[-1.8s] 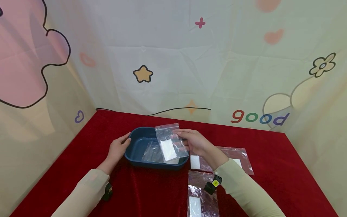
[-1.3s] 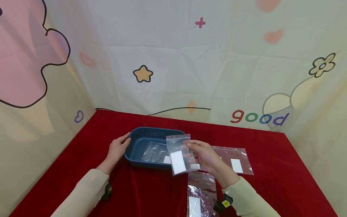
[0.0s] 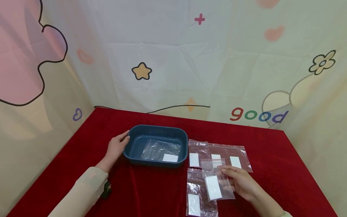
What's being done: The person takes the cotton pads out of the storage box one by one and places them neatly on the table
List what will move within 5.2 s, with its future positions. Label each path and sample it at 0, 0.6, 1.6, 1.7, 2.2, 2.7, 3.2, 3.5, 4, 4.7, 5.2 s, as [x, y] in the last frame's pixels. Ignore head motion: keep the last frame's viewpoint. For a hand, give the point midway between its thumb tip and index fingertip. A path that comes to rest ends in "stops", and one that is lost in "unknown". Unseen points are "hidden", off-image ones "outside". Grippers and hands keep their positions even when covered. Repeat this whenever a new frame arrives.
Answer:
small clear zip bag with white cotton pad: [218, 180] [224, 187] [230, 187] [230, 188] [229, 188] stops
right hand: [218, 165] [224, 173] [229, 176] [229, 176] [232, 177] [232, 180] [233, 179] [233, 179] [232, 170] [207, 147] [191, 138]

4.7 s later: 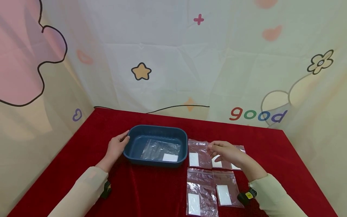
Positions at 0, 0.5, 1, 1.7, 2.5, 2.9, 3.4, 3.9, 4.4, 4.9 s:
right hand: [206, 147] [191, 137] [178, 129] [167, 128] [162, 134] [162, 136] [163, 140] [165, 142] [164, 143] [160, 142]

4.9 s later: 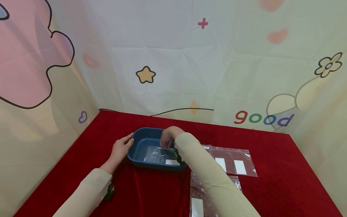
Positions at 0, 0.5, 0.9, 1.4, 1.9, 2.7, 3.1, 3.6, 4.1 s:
larger clear zip bag with white cotton pad: [163, 156] [162, 155] [162, 154] [161, 150] [161, 143] [159, 137] [163, 136] [175, 147] [195, 168]
right hand: [164, 145] [164, 146] [162, 146] [161, 142] [162, 136] [163, 128] [168, 127] [181, 137] [198, 156]

